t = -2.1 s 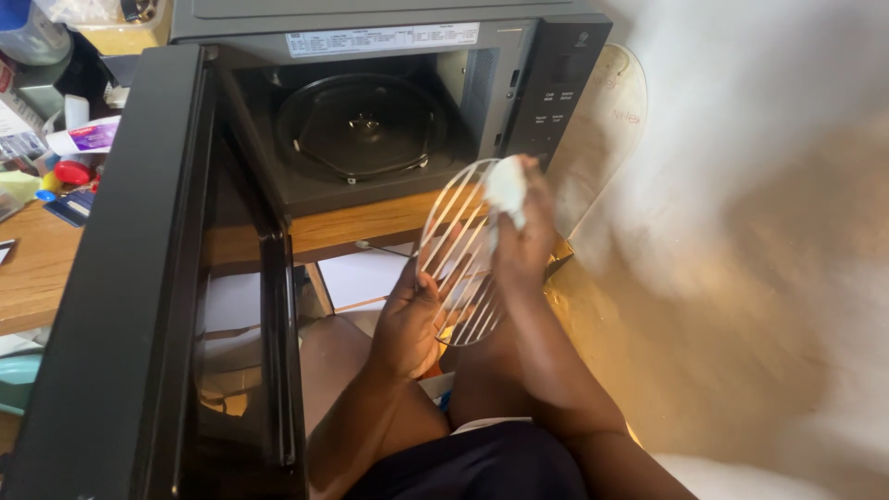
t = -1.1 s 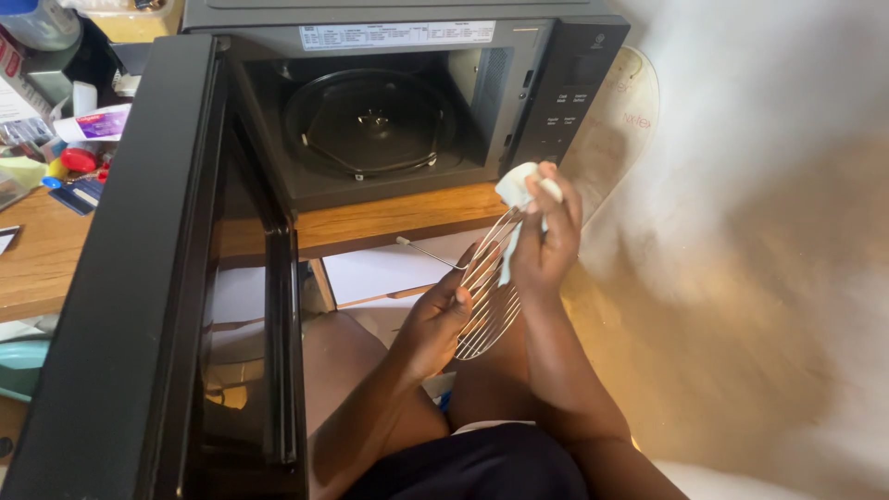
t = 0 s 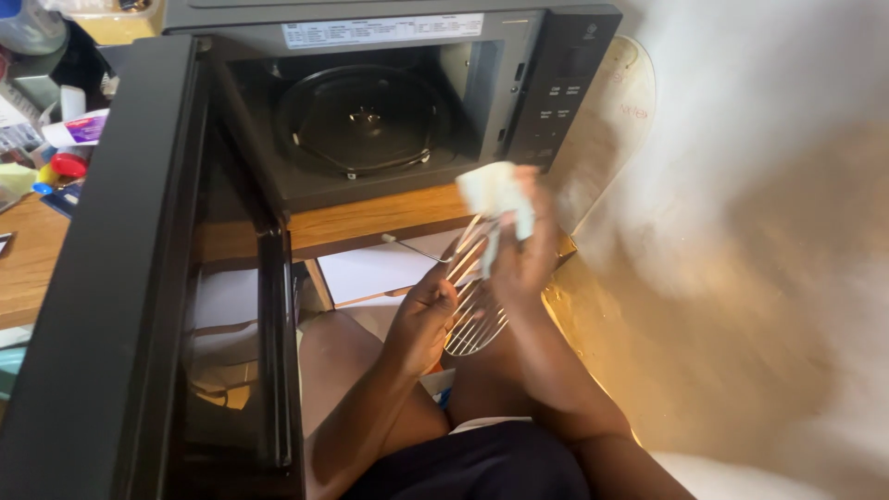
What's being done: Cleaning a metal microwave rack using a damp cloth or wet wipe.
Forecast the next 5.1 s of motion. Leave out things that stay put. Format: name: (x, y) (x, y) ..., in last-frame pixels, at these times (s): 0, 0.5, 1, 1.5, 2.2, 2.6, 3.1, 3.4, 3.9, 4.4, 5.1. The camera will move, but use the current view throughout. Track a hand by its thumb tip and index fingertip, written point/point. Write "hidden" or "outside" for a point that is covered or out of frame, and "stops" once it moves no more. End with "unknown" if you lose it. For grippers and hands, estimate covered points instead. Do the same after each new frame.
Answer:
round metal wire rack: (476, 282) (458, 231) (425, 213) (449, 229) (433, 207) (445, 203) (461, 220) (473, 239) (466, 229) (499, 246) (487, 248)
white wet wipe: (497, 197) (366, 275) (428, 297) (538, 234) (495, 255) (522, 242) (569, 237) (543, 182) (460, 263) (543, 230) (545, 255)
left hand: (457, 295)/(460, 250) (381, 276)/(415, 238) (343, 265)/(342, 205) (361, 268)/(379, 208) (348, 280)/(348, 211) (346, 275)/(358, 208) (384, 275)/(395, 214) (402, 292)/(430, 238) (393, 273)/(420, 223) (435, 296)/(466, 249) (447, 276)/(446, 252)
right hand: (511, 211)/(526, 177) (402, 291)/(400, 264) (431, 313)/(438, 300) (531, 229)/(543, 225) (514, 250)/(498, 239) (542, 241)/(535, 233) (584, 233)/(596, 220) (544, 187)/(553, 166) (461, 286)/(456, 264) (539, 217)/(568, 188) (549, 224)/(541, 220)

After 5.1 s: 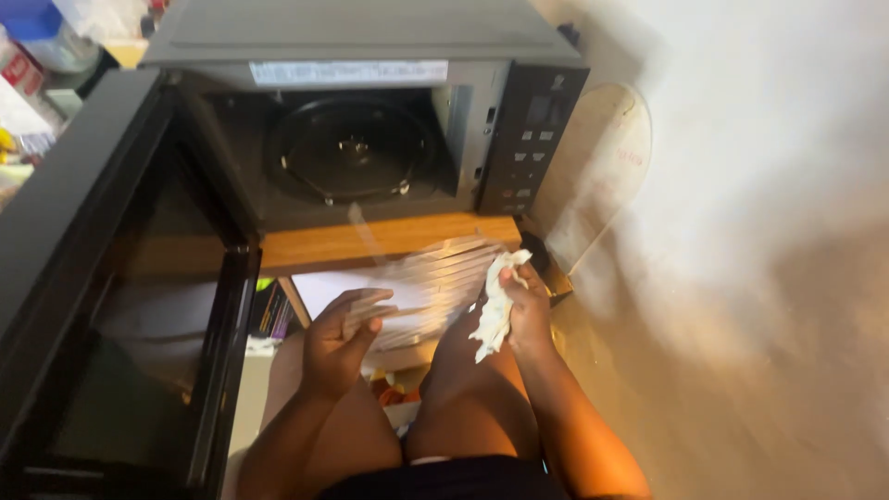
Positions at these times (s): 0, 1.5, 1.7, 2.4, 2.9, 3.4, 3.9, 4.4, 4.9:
round metal wire rack: (431, 292) (432, 275) (434, 271) (412, 247) (410, 242) (409, 262) (421, 243) (407, 245) (399, 255)
white wet wipe: (497, 301) (487, 302) (486, 303) (478, 307) (469, 299) (461, 308) (474, 294) (469, 312) (476, 319)
left hand: (377, 320)/(382, 295) (368, 311)/(378, 296) (362, 306)/(366, 283) (336, 281)/(352, 282) (347, 294)/(352, 290) (337, 293)/(338, 292) (353, 303)/(367, 302) (357, 309)/(373, 288) (386, 328)/(392, 300)
right hand: (503, 270)/(496, 265) (505, 263)/(488, 272) (506, 265)/(486, 273) (495, 273)/(478, 272) (468, 279)/(466, 263) (471, 274)/(461, 264) (485, 271)/(488, 262) (474, 291)/(481, 285) (477, 302)/(477, 291)

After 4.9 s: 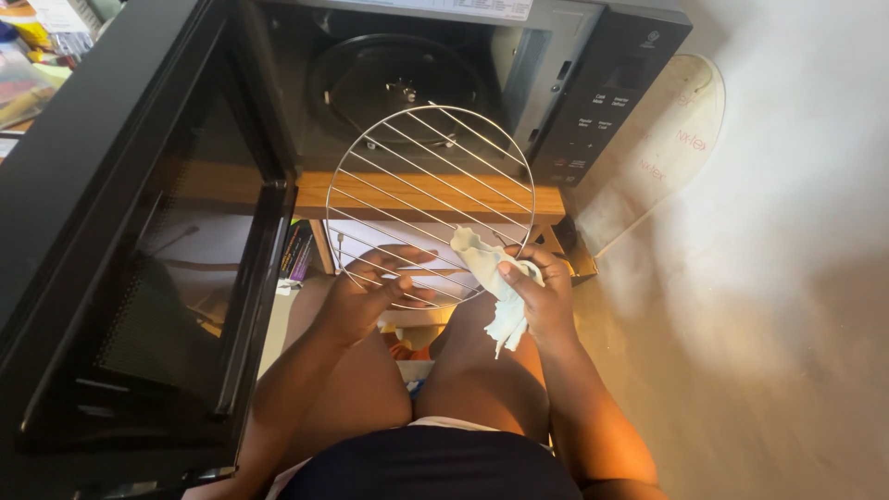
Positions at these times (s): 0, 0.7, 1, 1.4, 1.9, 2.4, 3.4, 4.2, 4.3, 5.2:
round metal wire rack: (431, 207) (429, 220) (454, 254) (473, 286) (479, 305) (468, 283) (404, 222) (480, 292) (483, 295) (425, 247)
white wet wipe: (500, 285) (550, 259) (523, 276) (482, 296) (495, 303) (478, 299) (462, 295) (484, 299) (490, 302) (460, 311)
left hand: (408, 279)/(417, 252) (403, 284)/(408, 272) (413, 291)/(421, 291) (430, 311)/(445, 317) (450, 331)/(449, 340) (429, 309)/(432, 325) (343, 258)/(374, 262) (454, 334)/(448, 332) (457, 336)/(448, 335) (374, 281)/(397, 288)
right hand: (504, 267)/(505, 257) (566, 246)/(568, 243) (545, 269)/(552, 266) (472, 288)/(488, 271) (491, 285)/(504, 275) (470, 286)/(484, 280) (451, 294)/(459, 282) (481, 296)/(494, 287) (490, 294)/(501, 283) (442, 302)/(453, 294)

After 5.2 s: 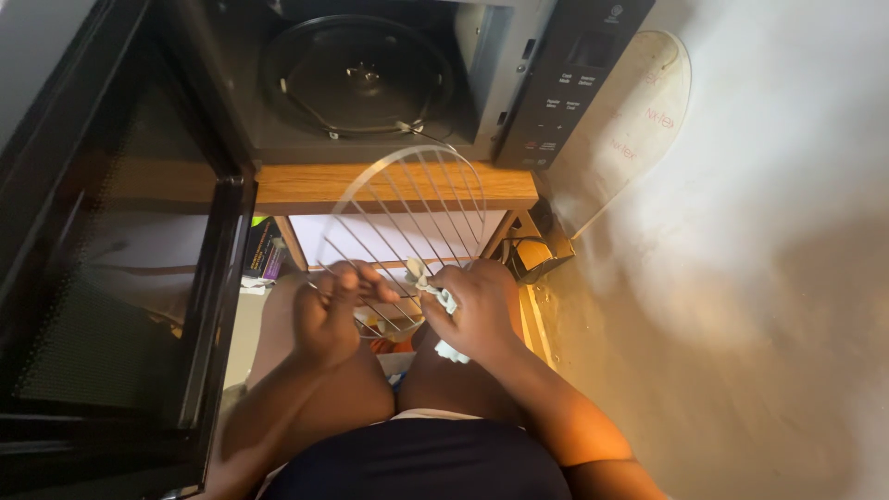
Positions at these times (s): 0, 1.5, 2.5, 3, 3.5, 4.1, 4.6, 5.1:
round metal wire rack: (403, 239) (387, 223) (465, 273) (462, 289) (458, 281) (452, 277) (455, 281) (441, 259)
white wet wipe: (442, 303) (447, 310) (457, 326) (521, 287) (414, 306) (530, 278) (530, 280) (511, 301)
left hand: (351, 276)/(376, 282) (327, 267)/(353, 266) (432, 327)/(439, 279) (421, 312)/(426, 322) (403, 326)/(418, 311) (402, 324)/(438, 293) (412, 334)/(445, 312) (403, 333)/(444, 311)
right hand: (423, 294)/(434, 285) (430, 308)/(430, 293) (454, 301)/(463, 298) (535, 269)/(547, 261) (438, 320)/(417, 309) (562, 241)/(571, 230) (561, 242)/(566, 230) (526, 244)/(516, 224)

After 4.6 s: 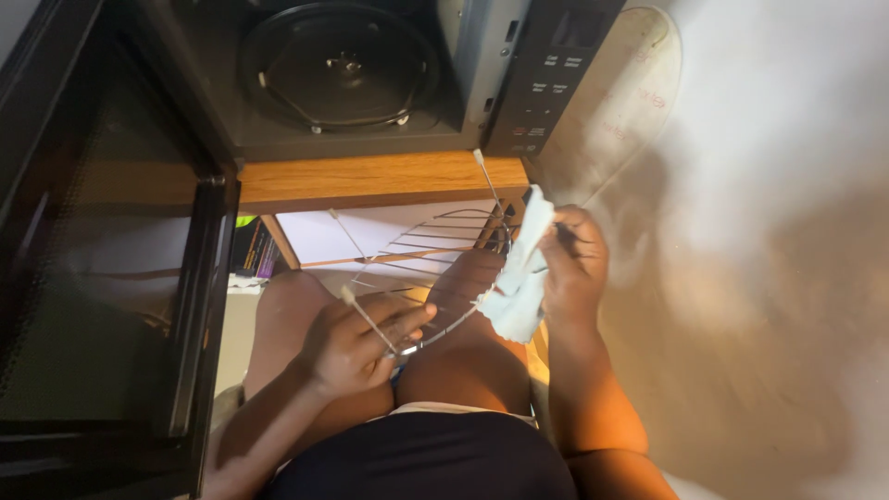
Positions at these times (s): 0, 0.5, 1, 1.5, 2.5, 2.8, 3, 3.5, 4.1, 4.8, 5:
round metal wire rack: (442, 275) (428, 253) (448, 211) (457, 194) (418, 176) (393, 163) (404, 172) (461, 218) (506, 268) (496, 243) (496, 248)
white wet wipe: (520, 271) (501, 293) (502, 277) (499, 275) (499, 284) (560, 270) (529, 292) (458, 276) (532, 276) (486, 269) (490, 272)
left hand: (401, 330)/(433, 307) (393, 330)/(432, 307) (377, 292)/(386, 234) (382, 326)/(406, 253) (383, 329)/(358, 239) (382, 316)/(342, 235) (388, 320)/(351, 238) (430, 352)/(393, 265) (463, 394)/(437, 300) (452, 365)/(424, 281) (443, 367)/(423, 279)
right hand: (550, 231)/(554, 219) (514, 234)/(504, 215) (545, 236)/(547, 225) (545, 239)/(550, 232) (504, 232)/(538, 190) (585, 254)/(624, 220) (581, 294)/(594, 279) (486, 276)/(499, 266) (572, 235)/(607, 251) (516, 241)/(553, 254) (528, 238)/(564, 250)

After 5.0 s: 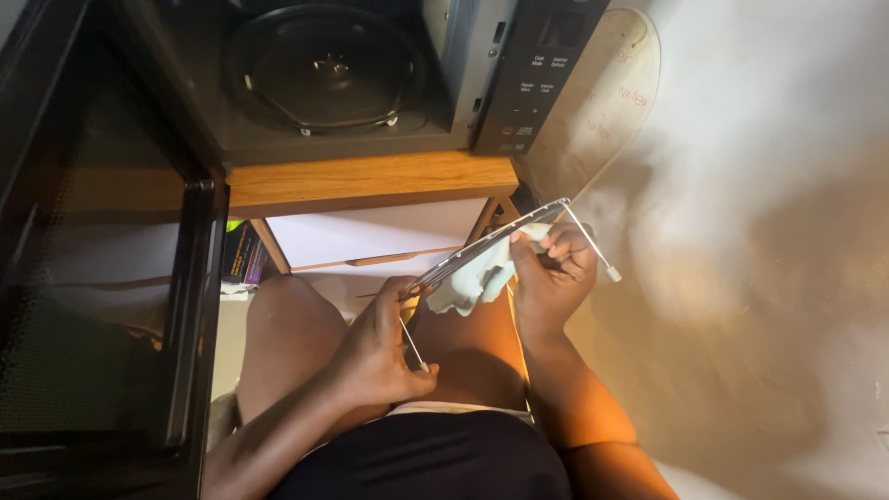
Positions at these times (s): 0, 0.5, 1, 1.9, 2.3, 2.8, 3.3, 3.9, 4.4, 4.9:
round metal wire rack: (485, 250) (484, 256) (458, 242) (417, 191) (409, 185) (443, 200) (469, 232) (489, 258) (481, 262) (424, 194)
white wet wipe: (479, 274) (499, 272) (459, 279) (432, 300) (416, 288) (430, 284) (453, 292) (476, 289) (487, 284) (434, 297)
left hand: (435, 370)/(414, 282) (437, 368)/(419, 285) (443, 360)/(406, 286) (409, 340)/(360, 260) (408, 339)/(357, 260) (429, 360)/(379, 278) (443, 372)/(402, 300) (445, 386)/(414, 306) (443, 385)/(414, 306) (407, 352)/(368, 273)
right hand: (516, 239)/(552, 250) (539, 230)/(573, 247) (472, 245)/(500, 253) (430, 262)/(446, 255) (425, 266)/(435, 262) (443, 263)/(451, 262) (471, 250)/(478, 250) (519, 243)/(522, 246) (529, 240)/(528, 249) (438, 261)/(445, 258)

